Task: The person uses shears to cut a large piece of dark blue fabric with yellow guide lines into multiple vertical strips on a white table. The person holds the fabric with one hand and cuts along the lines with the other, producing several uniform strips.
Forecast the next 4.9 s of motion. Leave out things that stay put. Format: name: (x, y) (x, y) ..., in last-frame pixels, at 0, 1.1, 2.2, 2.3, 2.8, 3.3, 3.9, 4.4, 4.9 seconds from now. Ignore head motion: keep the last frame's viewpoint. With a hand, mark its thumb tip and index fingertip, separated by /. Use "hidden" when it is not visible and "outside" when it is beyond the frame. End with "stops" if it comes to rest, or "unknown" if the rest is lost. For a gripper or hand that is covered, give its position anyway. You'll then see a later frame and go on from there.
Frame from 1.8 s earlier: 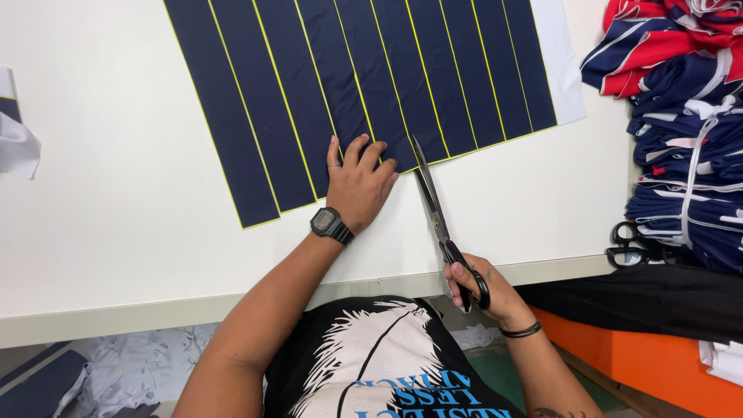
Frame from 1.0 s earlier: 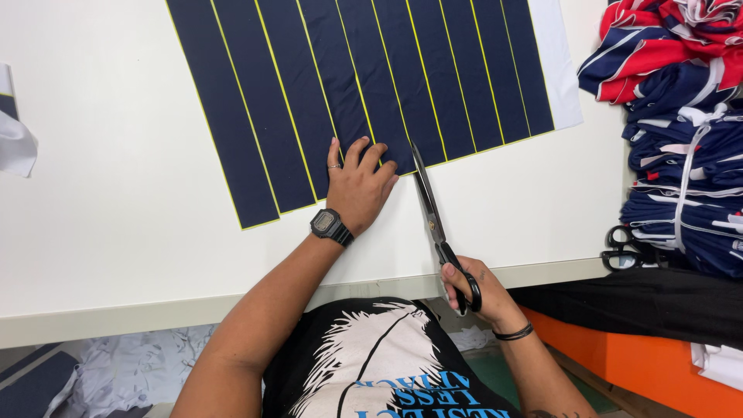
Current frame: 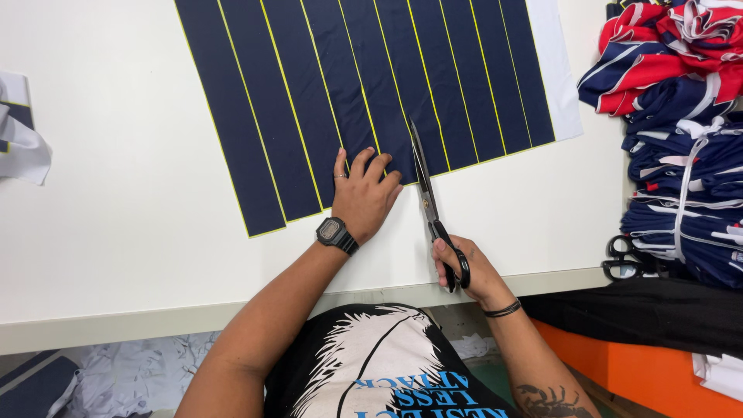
large black-handled shears: (432, 212) (429, 184) (428, 188) (428, 186) (428, 176) (426, 170) (425, 169) (422, 149) (421, 145)
left hand: (400, 188)/(396, 178) (402, 187)/(399, 177) (486, 324)/(492, 316) (472, 217)/(474, 205) (398, 147)/(378, 98) unknown
right hand: (436, 239)/(436, 259) (435, 206)/(434, 231) (435, 212)/(437, 236) (451, 229)/(438, 240) (438, 202)/(434, 226) (438, 191)/(432, 216) (430, 191)/(434, 217) (431, 163)/(429, 194) (424, 165)/(431, 192)

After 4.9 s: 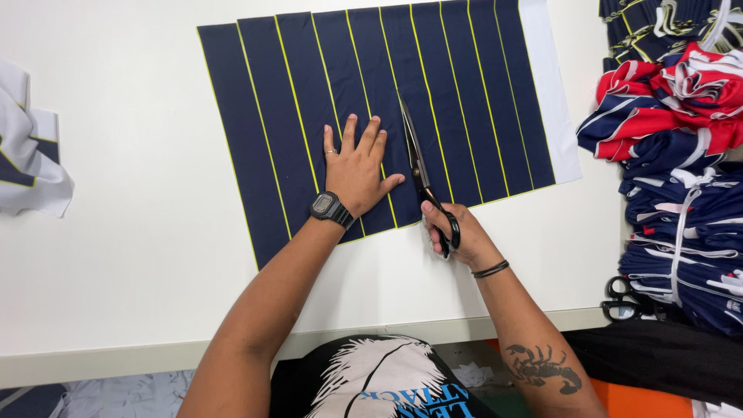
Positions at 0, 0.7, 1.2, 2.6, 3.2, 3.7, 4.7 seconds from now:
large black-handled shears: (421, 181) (417, 153) (416, 152) (405, 109) (402, 98) (398, 75) (509, 317)
left hand: (402, 178)/(382, 132) (392, 125)/(378, 87) (393, 125)/(377, 87) (380, 78)/(370, 47) (380, 75)/(368, 43) (380, 76)/(368, 45) (424, 143)/(417, 113)
right hand: (424, 200)/(431, 226) (425, 170)/(423, 199) (417, 172)/(424, 200) (411, 122)/(411, 157) (404, 114)/(410, 148) (405, 89)/(405, 127) (473, 354)/(486, 351)

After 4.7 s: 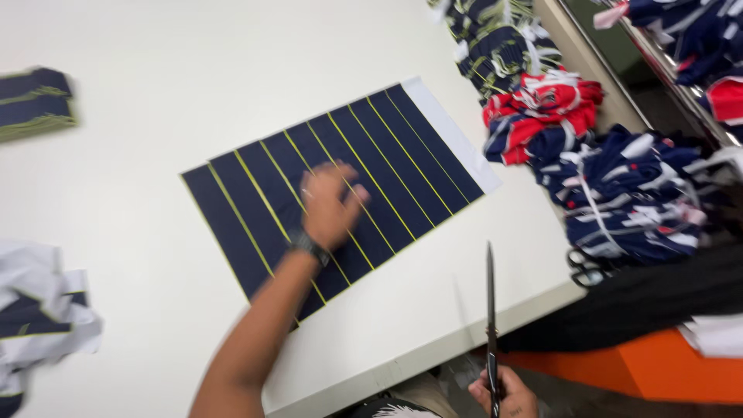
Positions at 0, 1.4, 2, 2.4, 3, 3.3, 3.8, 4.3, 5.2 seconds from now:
large black-handled shears: (492, 337) outside (347, 403) (330, 410) (340, 397) (348, 380) (389, 325) (500, 312) (473, 337)
left hand: (362, 197)/(352, 179) outside/(371, 403) (358, 391)/(371, 378) (342, 393)/(349, 384) (360, 383)/(367, 371) (365, 368)/(373, 355) (397, 313)/(406, 312) (524, 331)/(515, 308) (404, 267)/(402, 263)
right hand: (471, 383)/(484, 378) (492, 398)/(448, 361) (445, 352)/(405, 312) (470, 273)/(445, 269) (494, 383)/(463, 368) (533, 310)/(507, 298) (447, 388)/(438, 360) (505, 391)/(483, 355) (497, 369)/(489, 388)

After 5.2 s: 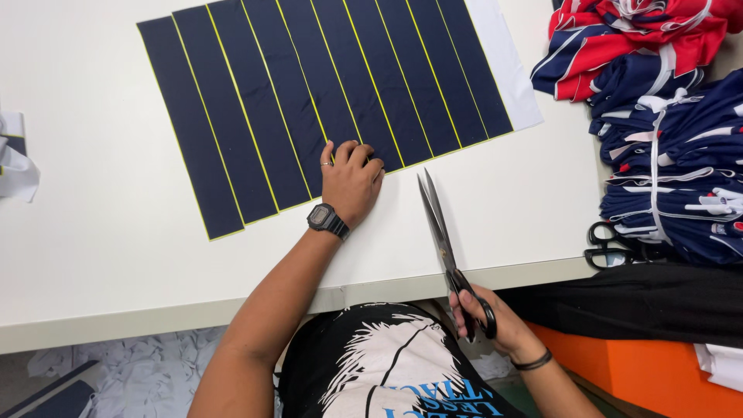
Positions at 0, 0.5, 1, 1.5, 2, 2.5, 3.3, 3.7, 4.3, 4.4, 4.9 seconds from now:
large black-handled shears: (447, 255) (430, 218) (427, 209) (426, 211) (426, 213) (419, 192) (413, 181) (412, 172) (411, 162) (410, 154) (402, 143)
left hand: (381, 171)/(380, 166) (380, 169)/(379, 164) (380, 169)/(379, 162) (381, 168)/(379, 163) (381, 169)/(379, 164) (381, 171)/(379, 165) (383, 173)/(379, 169) (384, 173)/(380, 169) (376, 131)/(366, 114) stops
right hand: (462, 290)/(452, 306) (442, 246)/(439, 265) (439, 237)/(436, 256) (432, 239)/(439, 259) (429, 242)/(438, 262) (427, 218)/(431, 241) (422, 202)/(423, 227) (420, 190)/(423, 216) (421, 178)/(422, 207) (419, 169)/(420, 199) (412, 158)/(414, 187)

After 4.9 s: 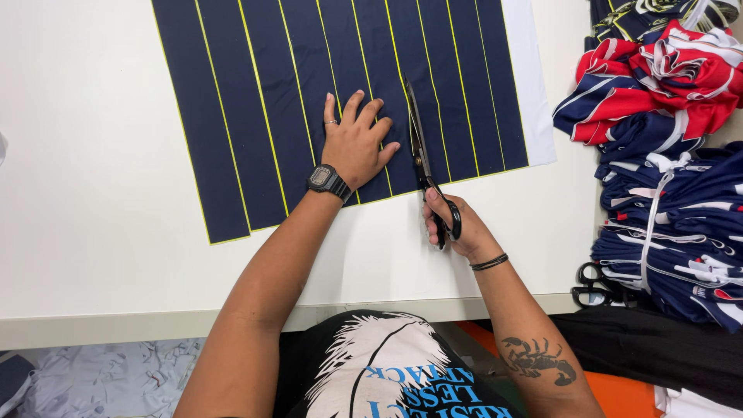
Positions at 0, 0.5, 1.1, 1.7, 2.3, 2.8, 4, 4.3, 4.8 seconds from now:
large black-handled shears: (423, 168) (420, 161) (418, 143) (414, 125) (409, 114) (404, 92) (398, 56) (397, 54) (395, 47)
left hand: (395, 147)/(388, 126) (394, 149)/(386, 130) (396, 148)/(388, 128) (386, 98)/(377, 74) (386, 96)/(377, 71) (385, 96)/(374, 71) (374, 39)/(363, 7) stops
right hand: (432, 187)/(426, 214) (429, 182)/(425, 210) (421, 160)/(425, 189) (422, 140)/(419, 176) (408, 137)/(420, 164) (412, 101)/(412, 139) (406, 69)/(405, 112) (405, 69)/(406, 110) (403, 58)/(404, 102)

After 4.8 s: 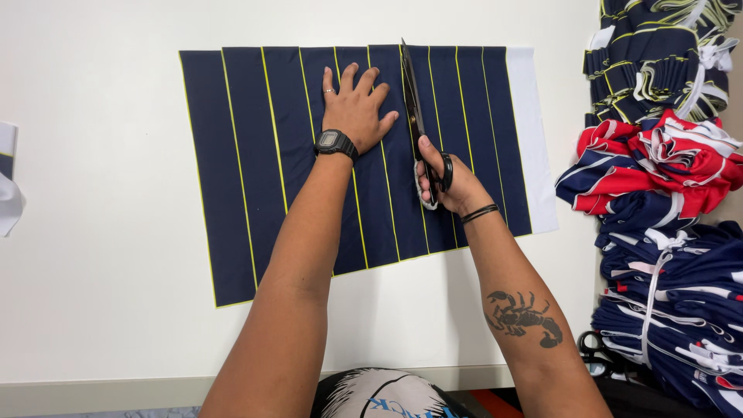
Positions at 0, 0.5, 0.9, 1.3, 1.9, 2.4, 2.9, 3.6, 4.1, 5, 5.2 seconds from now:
large black-handled shears: (416, 125) (414, 120) (468, 259) (495, 346) (461, 305) (461, 302) (460, 301) (457, 281) (455, 281) (454, 264) (453, 264)
left hand: (394, 116)/(384, 88) (393, 119)/(383, 91) (391, 126)/(382, 97) (420, 238)/(418, 227) (419, 245)/(418, 233) stops
right hand: (423, 136)/(421, 172) (408, 134)/(417, 163) (467, 311)/(468, 317) (504, 385)/(488, 399) (473, 338)/(461, 355) (473, 333)/(461, 350) (464, 333)/(467, 356) (468, 310)/(459, 332) (456, 311)/(460, 335) (455, 290)/(459, 313) (460, 287)/(456, 311)

